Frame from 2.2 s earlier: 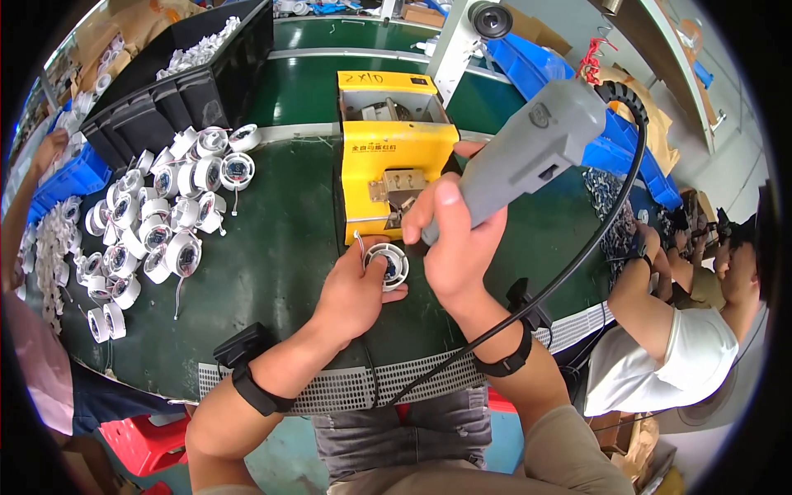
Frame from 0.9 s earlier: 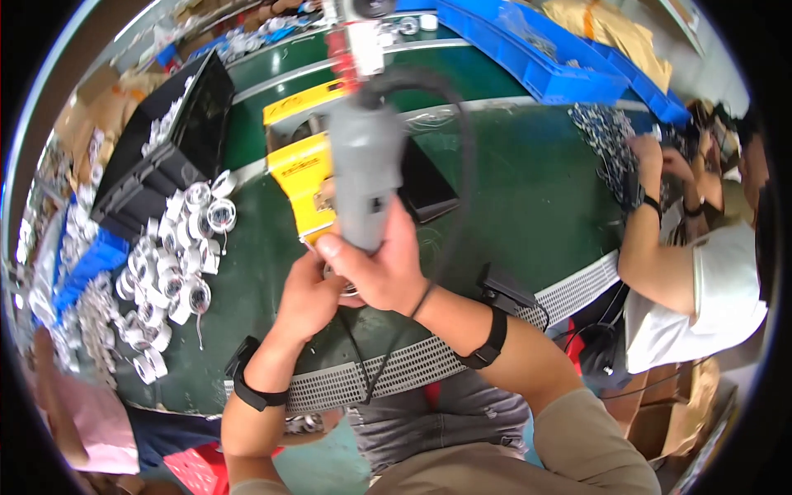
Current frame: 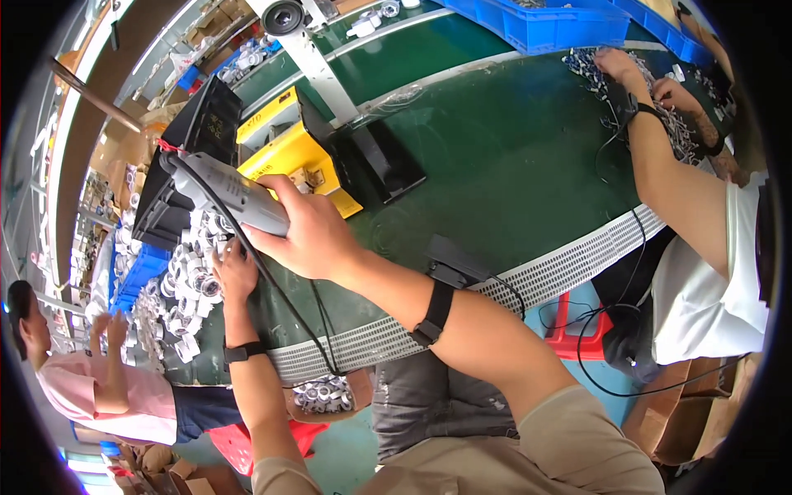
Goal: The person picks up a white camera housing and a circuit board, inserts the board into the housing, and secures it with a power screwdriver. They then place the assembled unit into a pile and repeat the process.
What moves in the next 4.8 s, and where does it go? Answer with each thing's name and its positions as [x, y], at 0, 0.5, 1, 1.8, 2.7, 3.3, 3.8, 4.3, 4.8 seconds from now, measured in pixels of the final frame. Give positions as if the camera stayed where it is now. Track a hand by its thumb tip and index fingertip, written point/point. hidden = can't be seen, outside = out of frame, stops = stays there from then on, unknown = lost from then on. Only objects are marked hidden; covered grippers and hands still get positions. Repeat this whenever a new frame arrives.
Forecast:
gray power screwdriver: [230, 194] [254, 216] [242, 217] [276, 171] [269, 184] [263, 186] [255, 190] [254, 191] [242, 194]
left hand: [251, 248]/[241, 237] [248, 249]/[231, 237] [278, 246]/[266, 226] [289, 248]/[292, 246] [287, 245]/[289, 241] [321, 269]/[320, 256] [321, 269]/[317, 258] [318, 272]/[318, 255] [316, 278]/[318, 258]
right hand: [251, 231]/[261, 188] [253, 243]/[269, 208] [254, 244]/[265, 210] [262, 233]/[271, 218] [253, 234]/[268, 212] [252, 237]/[270, 220] [249, 244]/[266, 224] [247, 245]/[260, 225] [246, 254]/[259, 240]

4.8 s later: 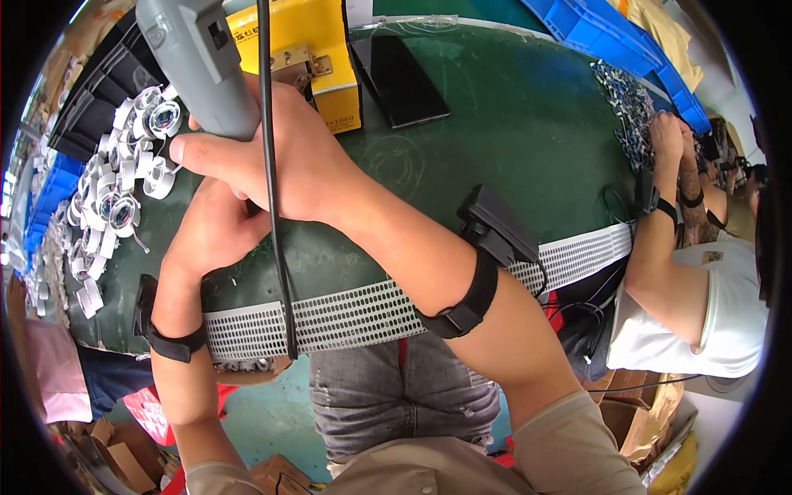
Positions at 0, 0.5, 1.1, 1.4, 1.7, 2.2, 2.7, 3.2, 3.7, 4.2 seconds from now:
gray power screwdriver: [200, 64] [283, 4] [125, 60] stops
white round camera housing: hidden hidden [557, 55] [531, 63] [452, 39] [293, 195] [280, 191] [294, 189] [288, 176] [269, 158]
small blue circuit board with wires: hidden hidden hidden hidden hidden hidden [359, 206] [361, 177] [364, 152] [345, 163]
left hand: [273, 211]/[281, 183] [280, 211]/[283, 199] [274, 185]/[252, 191] [281, 204]/[257, 221] [311, 254]/[314, 249] [245, 174]/[315, 140] [288, 226]/[303, 144] [276, 175]/[315, 139] [265, 159]/[303, 131] [254, 159]/[269, 108]
right hand: [183, 157]/[209, 137] [195, 85]/[239, 64] [459, 1]/outside [516, 69]/[538, 55] [452, 68]/[466, 35] [327, 216]/[290, 139] [350, 151]/[340, 115] [322, 184]/[332, 185] [336, 174]/[332, 144] [344, 156]/[334, 146]

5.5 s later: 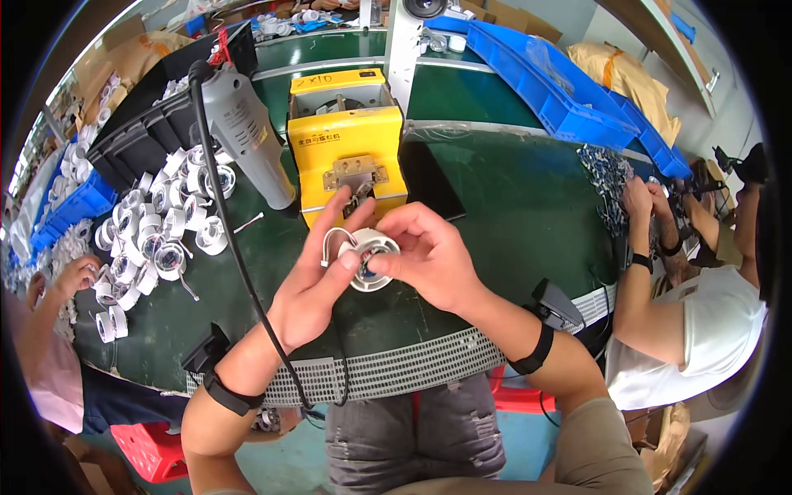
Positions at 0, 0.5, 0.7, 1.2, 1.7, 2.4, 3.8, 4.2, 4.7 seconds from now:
gray power screwdriver: [247, 136] [247, 136] [247, 136] [247, 136] [212, 141] [373, 71] [368, 147] stops
white round camera housing: [369, 260] [375, 275] [375, 266] [379, 270] [371, 281] [363, 257] [357, 258] stops
small blue circuit board with wires: [370, 262] [375, 279] [376, 274] [378, 273] [371, 266] [362, 258] [356, 259] stops
left hand: [355, 253]/[340, 190] [370, 291]/[370, 233] [366, 277]/[372, 233] [379, 271]/[384, 245] [371, 263]/[377, 238] [353, 251]/[360, 238] stops
right hand: [375, 266]/[379, 230] [378, 275]/[375, 251] [372, 267]/[377, 241] [375, 213]/[386, 203] [227, 204]/[254, 126] [363, 66]/[374, 67] [364, 162]/[363, 137] [363, 166]/[363, 139] [351, 171]/[357, 147]

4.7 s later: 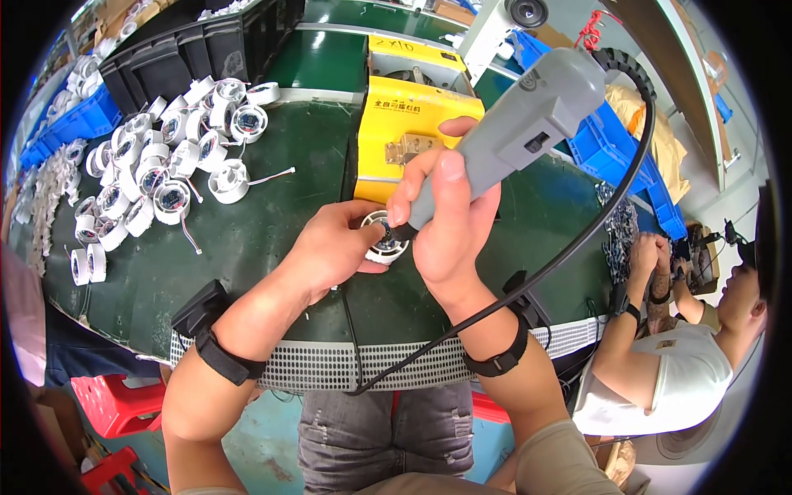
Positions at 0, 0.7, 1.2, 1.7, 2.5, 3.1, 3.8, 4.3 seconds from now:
gray power screwdriver: [507, 139] [575, 145] [468, 107] [456, 114] [387, 77] stops
white round camera housing: [382, 236] [318, 195] [258, 134] stops
white round camera housing: hidden hidden hidden [619, 210] [498, 223] [410, 253] [423, 251] [434, 258]
small blue circuit board with wires: [384, 238] [317, 195] hidden hidden hidden hidden hidden hidden
small blue circuit board with wires: hidden hidden hidden hidden hidden [461, 244] [460, 267] [460, 282]
left hand: [385, 224]/[392, 219] [306, 180]/[303, 169] [248, 157]/[241, 138] [244, 157]/[238, 134] [406, 261]/[425, 250] [411, 296]/[417, 230] [389, 218]/[415, 210] [390, 229]/[414, 222]
right hand: [451, 152]/[443, 126] [460, 162]/[471, 129] [399, 156]/[426, 127] [437, 149]/[449, 117] [470, 224]/[480, 178] [435, 249]/[428, 236] [425, 253]/[435, 254] [468, 195]/[474, 165]

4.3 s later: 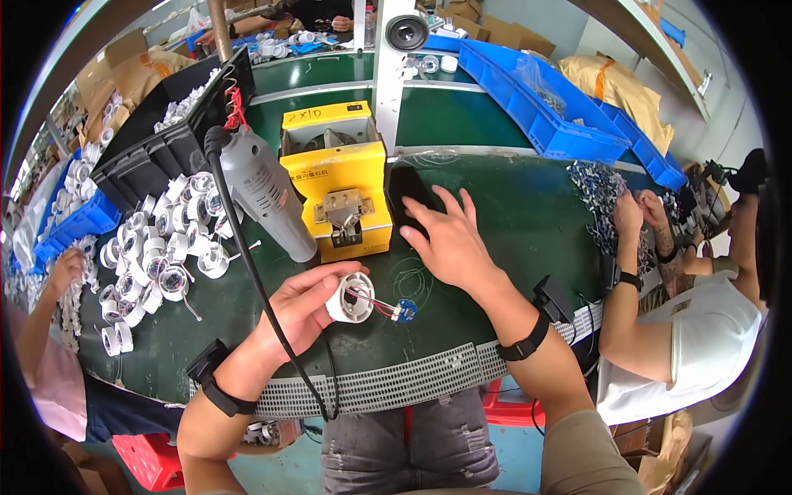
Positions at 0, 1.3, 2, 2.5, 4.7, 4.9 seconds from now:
gray power screwdriver: [267, 192] [267, 192] [267, 192] [267, 192] [398, 139] [392, 169]
white round camera housing: [350, 297] [331, 284] [342, 290] stops
small blue circuit board with wires: [406, 309] [328, 288] [339, 297] [348, 292] stops
left hand: [329, 278]/[355, 265] [296, 292]/[307, 248] [324, 302]/[340, 246] [334, 291]/[345, 234] [347, 289]/[354, 271] [345, 286]/[353, 271]
right hand: [412, 226]/[412, 196] [348, 315]/[338, 288] [350, 305]/[353, 283] [357, 295]/[356, 265] [355, 162]/[374, 134] [351, 201]/[364, 167]

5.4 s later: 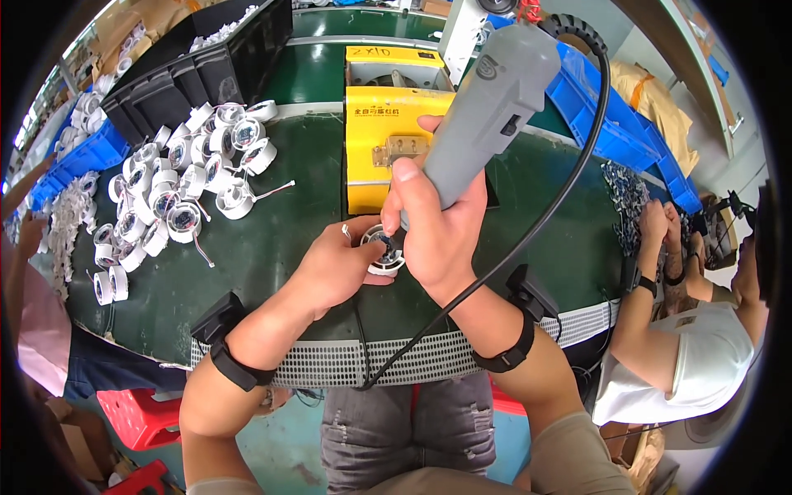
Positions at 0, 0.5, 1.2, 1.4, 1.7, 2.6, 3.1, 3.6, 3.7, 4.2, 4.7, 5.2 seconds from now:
gray power screwdriver: [480, 121] [462, 117] [484, 120] [403, 104] [323, 97] stops
white round camera housing: [384, 249] [381, 249] [282, 170] [258, 151] hidden hidden hidden hidden hidden hidden hidden hidden
white round camera housing: hidden hidden hidden [599, 171] [599, 171] [449, 256] [428, 236] [402, 259] [397, 256] [396, 263] [393, 232] [408, 244]
small blue circuit board with wires: hidden hidden hidden hidden hidden hidden hidden [429, 293] [414, 300] [419, 307] [425, 236] [398, 246]
left hand: [384, 244]/[392, 228] [384, 244]/[393, 233] [290, 195]/[295, 149] [267, 206]/[266, 151] [288, 205]/[279, 196] [390, 276]/[398, 216] [387, 271]/[396, 205] [365, 215]/[399, 231] [362, 205]/[397, 235] [372, 205]/[403, 236] [366, 204]/[388, 191] [381, 219]/[409, 187]
right hand: [404, 164]/[421, 123] [389, 168]/[404, 130] [404, 166]/[432, 125] [365, 177]/[391, 129] [487, 126]/[505, 111] [380, 276]/[381, 229] [416, 241]/[405, 232] [425, 254]/[426, 256] [416, 273]/[424, 273] [400, 279]/[414, 278] [415, 242]/[416, 225] [407, 247]/[405, 231]

